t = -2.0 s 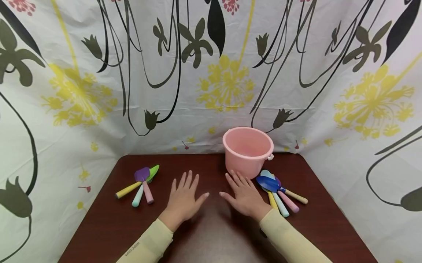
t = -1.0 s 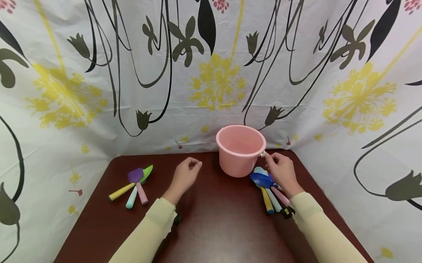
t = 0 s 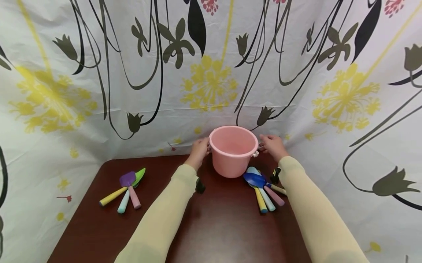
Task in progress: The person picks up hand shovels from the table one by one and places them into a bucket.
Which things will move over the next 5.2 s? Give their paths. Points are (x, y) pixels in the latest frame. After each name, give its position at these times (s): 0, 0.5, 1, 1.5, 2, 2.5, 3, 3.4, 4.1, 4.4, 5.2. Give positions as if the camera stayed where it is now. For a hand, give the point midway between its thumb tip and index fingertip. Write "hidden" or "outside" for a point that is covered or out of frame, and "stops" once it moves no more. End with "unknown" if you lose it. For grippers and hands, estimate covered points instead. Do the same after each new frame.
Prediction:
pink plastic bucket: (233, 150) (232, 150) (232, 151) (227, 152) (217, 157) (208, 167) (203, 179) (201, 184) stops
left hand: (214, 140) (214, 140) (214, 139) (208, 141) (197, 145) (186, 155) (178, 166) (176, 171) stops
right hand: (264, 137) (258, 137) (257, 138) (252, 139) (244, 145) (237, 154) (232, 164) (230, 168) (231, 167) (231, 167) (250, 164)

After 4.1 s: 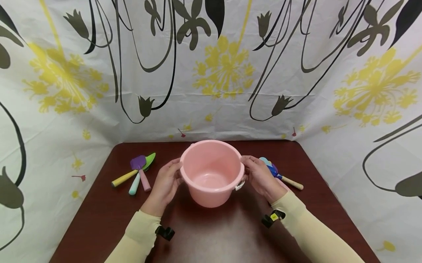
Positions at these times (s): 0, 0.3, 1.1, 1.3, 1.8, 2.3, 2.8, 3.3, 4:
right hand: (243, 159) (243, 158) (264, 156) (279, 161) (296, 176) (295, 180) stops

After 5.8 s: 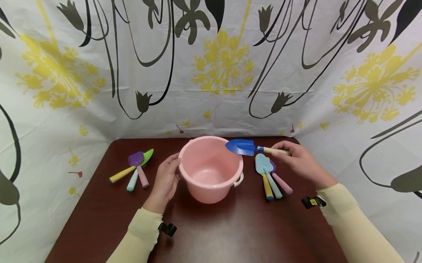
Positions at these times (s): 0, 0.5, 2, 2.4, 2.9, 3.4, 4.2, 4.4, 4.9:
dark blue shovel with wooden handle: (257, 148) (241, 150) (209, 172) (207, 172) (207, 174) (210, 175) (210, 175) stops
right hand: (276, 153) (261, 152) (221, 167) (219, 169) (218, 170) (222, 172) (222, 173) (222, 173) (218, 165)

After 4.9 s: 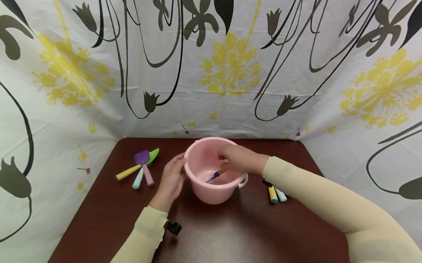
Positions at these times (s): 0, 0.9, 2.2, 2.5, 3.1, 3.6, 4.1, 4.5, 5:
light blue shovel: (280, 194) (280, 194) (272, 175) (272, 175) (272, 175) (272, 175) (272, 175) (273, 174) (274, 171)
right hand: (223, 166) (272, 164) (280, 184) (280, 180) (281, 181) (282, 188) (283, 187) (282, 181) (283, 178)

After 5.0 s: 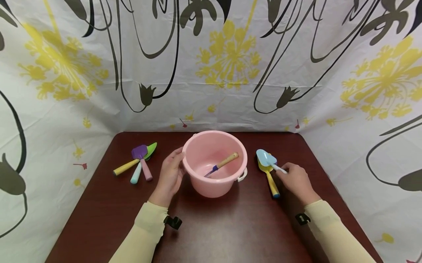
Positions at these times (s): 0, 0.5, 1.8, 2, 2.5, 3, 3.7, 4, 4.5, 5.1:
light blue shovel: (273, 165) (274, 150) (240, 146) (234, 150) (224, 153) (218, 155) (211, 162) stops
right hand: (282, 171) (287, 158) (254, 151) (249, 152) (235, 153) (226, 156) (223, 160) stops

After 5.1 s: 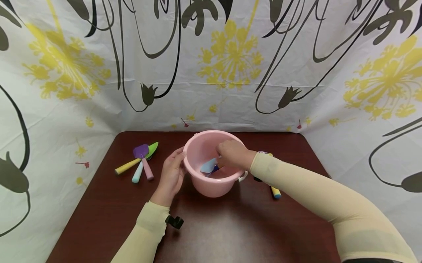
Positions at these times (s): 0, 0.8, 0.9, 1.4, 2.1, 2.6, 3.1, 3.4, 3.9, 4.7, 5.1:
yellow shovel with blue-tipped handle: (275, 191) (275, 191) (275, 191) (275, 191) (275, 191) (269, 172) (270, 172) (271, 173) (271, 172) (271, 171) (273, 170)
right hand: (225, 161) (225, 159) (224, 157) (250, 137) (279, 177) (277, 189) (277, 190) (278, 189) (281, 184) (283, 181) (285, 179)

